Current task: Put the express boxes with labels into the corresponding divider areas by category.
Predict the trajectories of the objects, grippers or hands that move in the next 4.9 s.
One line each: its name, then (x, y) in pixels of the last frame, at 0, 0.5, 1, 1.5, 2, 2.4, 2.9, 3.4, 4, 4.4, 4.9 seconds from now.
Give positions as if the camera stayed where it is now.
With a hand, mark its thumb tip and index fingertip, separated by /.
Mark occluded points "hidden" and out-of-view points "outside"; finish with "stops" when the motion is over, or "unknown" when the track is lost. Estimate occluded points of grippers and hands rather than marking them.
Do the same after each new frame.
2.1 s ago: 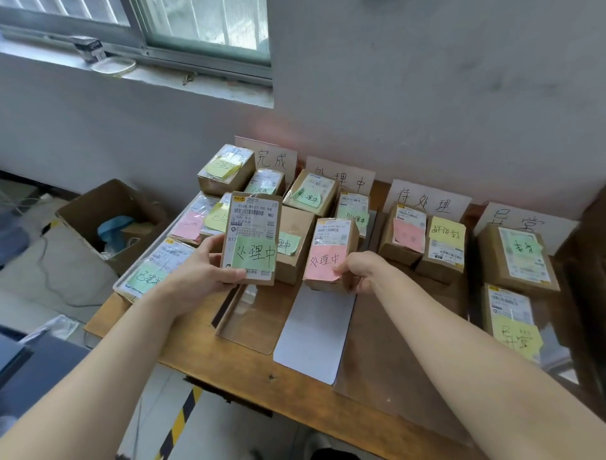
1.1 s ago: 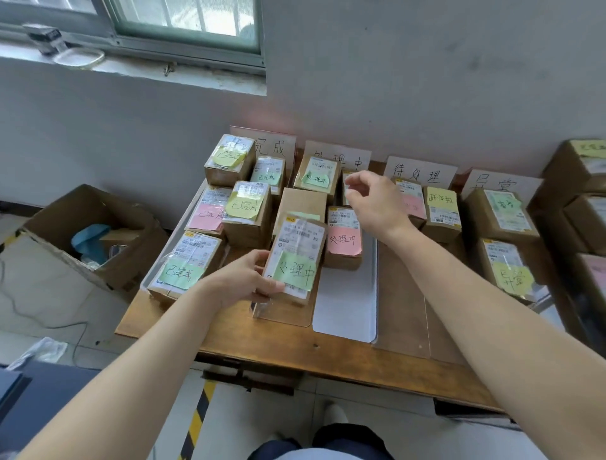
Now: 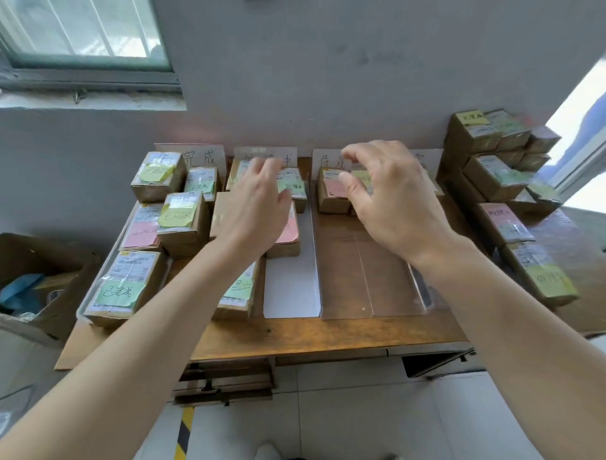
cardboard box with yellow 处理中 note: (540, 272) (540, 272) (540, 272) (540, 272) (540, 272) (546, 270) (569, 266) (509, 227) (502, 204) (485, 178) (401, 172)
cardboard box with bold pink 处理中 note: (503, 224) (503, 224) (503, 224) (503, 224) (503, 224) (503, 224) (503, 224) (503, 225) (529, 214) (510, 171) (436, 151)
left hand: (286, 183)/(282, 156) (596, 211)/(589, 186) outside outside/(605, 166) (565, 264)/(535, 250) (571, 284)/(527, 277) (593, 279)/(560, 275) (522, 242)/(502, 237) (507, 214)/(489, 211) (485, 195)/(482, 189) (398, 194)/(394, 183)
right hand: (345, 173)/(345, 153) outside outside outside (602, 201)/(585, 196) (583, 218)/(565, 211) (565, 219)/(551, 214) (511, 224)/(507, 227) (533, 215)/(532, 218) (523, 176)/(514, 174) (443, 161)/(436, 156)

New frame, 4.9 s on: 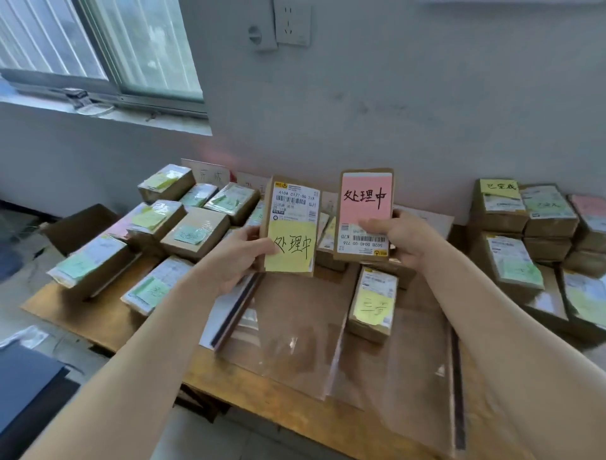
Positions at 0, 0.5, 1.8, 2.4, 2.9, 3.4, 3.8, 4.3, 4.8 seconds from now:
cardboard box with yellow 处理中 note: (292, 227) (198, 220) (121, 253) (150, 235) (221, 226) (234, 231) (228, 236) stops
cardboard box with bold pink 处理中 note: (365, 214) (255, 209) (189, 300) (198, 300) stops
left hand: (279, 248)/(282, 236) (176, 237)/(185, 228) (94, 265)/(110, 259) (125, 246)/(135, 240) (204, 228)/(209, 231) (212, 224)/(208, 228) (206, 199)/(206, 189) (296, 150)/(306, 134) (538, 193)/(543, 170)
right hand: (357, 227)/(361, 220) (241, 214)/(254, 210) (173, 306)/(185, 308) (202, 241)/(215, 235) (248, 187)/(256, 180) (256, 191)/(259, 186) (251, 184)/(255, 176) (327, 179)/(343, 165) outside

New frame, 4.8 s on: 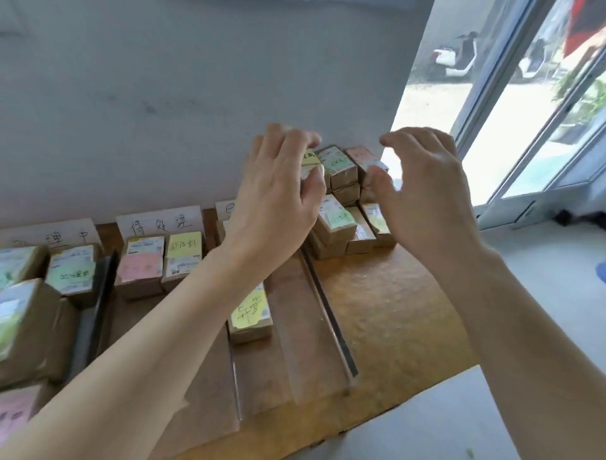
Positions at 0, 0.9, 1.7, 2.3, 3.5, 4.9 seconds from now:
cardboard box with mint 处理中 note: (334, 218) (334, 218) (329, 219) (363, 221) (288, 223) outside
cardboard box with yellow 异常 note: (377, 222) (377, 222) (380, 221) (395, 216) (334, 214) (73, 253)
left hand: (317, 163)/(314, 143) (351, 228)/(327, 210) (353, 226)/(330, 226) (378, 233)/(359, 231) (295, 265)/(288, 246) outside
right hand: (375, 164)/(385, 137) (411, 209)/(410, 200) (382, 222)/(383, 227) (404, 225)/(404, 223) (351, 221)/(345, 221) (82, 262)/(81, 258)

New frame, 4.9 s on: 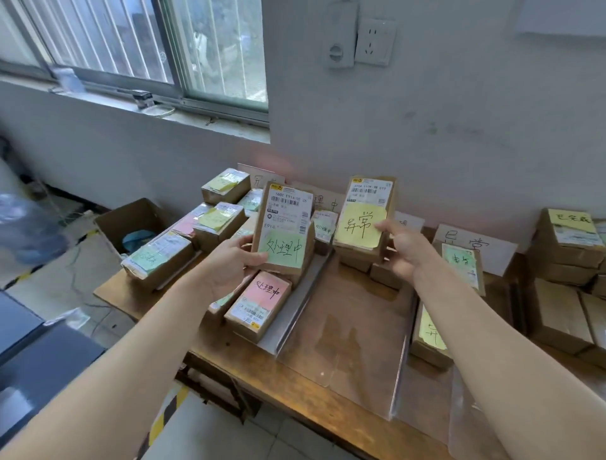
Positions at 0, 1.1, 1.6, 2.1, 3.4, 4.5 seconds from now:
cardboard box with mint 处理中 note: (283, 229) (247, 219) (261, 223) (259, 222) stops
cardboard box with yellow 异常 note: (365, 217) (318, 217) (324, 220) (329, 237) (508, 348) (483, 351)
left hand: (267, 258)/(268, 240) (234, 226)/(236, 226) (246, 226)/(247, 227) (249, 216)/(240, 219) (514, 251)/(526, 234) outside
right hand: (372, 226)/(370, 223) (311, 224)/(315, 219) (321, 225)/(322, 220) (326, 243)/(327, 238) (521, 356)/(520, 363) outside

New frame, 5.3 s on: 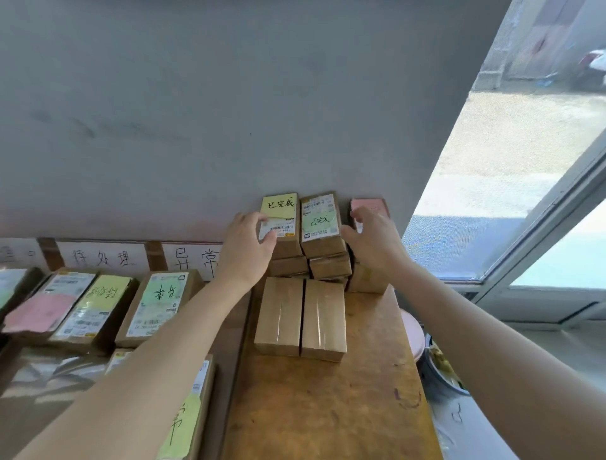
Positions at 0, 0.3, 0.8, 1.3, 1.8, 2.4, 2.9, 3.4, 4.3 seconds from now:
cardboard box with yellow 已完成 note: (280, 223) (279, 223) (277, 220) (242, 213) (102, 236) outside outside outside outside
cardboard box with green 已完成 note: (321, 224) (320, 223) (319, 219) (292, 209) (173, 226) outside outside outside outside
left hand: (275, 226)/(269, 214) (283, 227)/(271, 221) (282, 224)/(272, 223) (251, 239)/(228, 221) (90, 275)/(90, 242) outside outside outside outside
right hand: (344, 224)/(348, 216) (328, 228)/(335, 230) (325, 219)/(332, 220) (296, 230)/(307, 211) (160, 241)/(191, 227) outside outside outside outside

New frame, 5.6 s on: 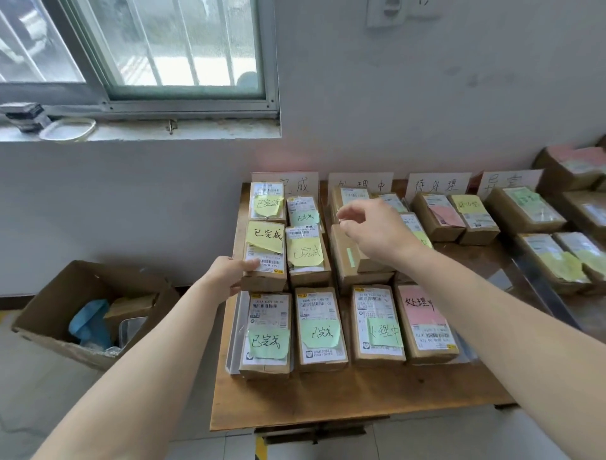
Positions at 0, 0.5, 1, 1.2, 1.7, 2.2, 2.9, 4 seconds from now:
cardboard box with yellow 已完成 note: (265, 254) (270, 251) (311, 263) hidden hidden hidden hidden hidden
left hand: (260, 263)/(252, 267) (254, 254)/(249, 262) (379, 130)/(372, 92) (558, 64)/(560, 9) outside outside outside (596, 166)/(561, 174)
right hand: (343, 217)/(334, 209) (347, 196)/(340, 187) (439, 130)/(443, 108) (605, 66)/outside outside outside outside outside

